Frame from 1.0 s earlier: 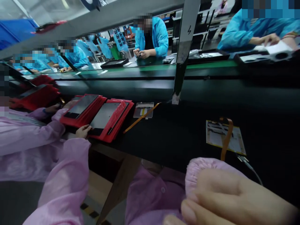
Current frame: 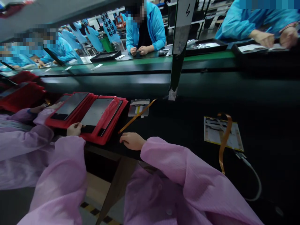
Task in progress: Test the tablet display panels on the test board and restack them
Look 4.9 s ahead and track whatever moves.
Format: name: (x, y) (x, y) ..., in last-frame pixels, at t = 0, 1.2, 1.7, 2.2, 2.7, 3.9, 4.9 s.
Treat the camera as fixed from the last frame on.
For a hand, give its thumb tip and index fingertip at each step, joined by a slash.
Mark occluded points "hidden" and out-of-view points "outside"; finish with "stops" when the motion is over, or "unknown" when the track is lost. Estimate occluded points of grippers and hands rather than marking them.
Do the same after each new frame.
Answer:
right hand: (124, 142)/(120, 144) (124, 138)/(120, 141) (124, 139)/(120, 142) (122, 140)/(119, 142) (124, 140)/(119, 142) (123, 140)/(119, 143) (108, 135)/(110, 136)

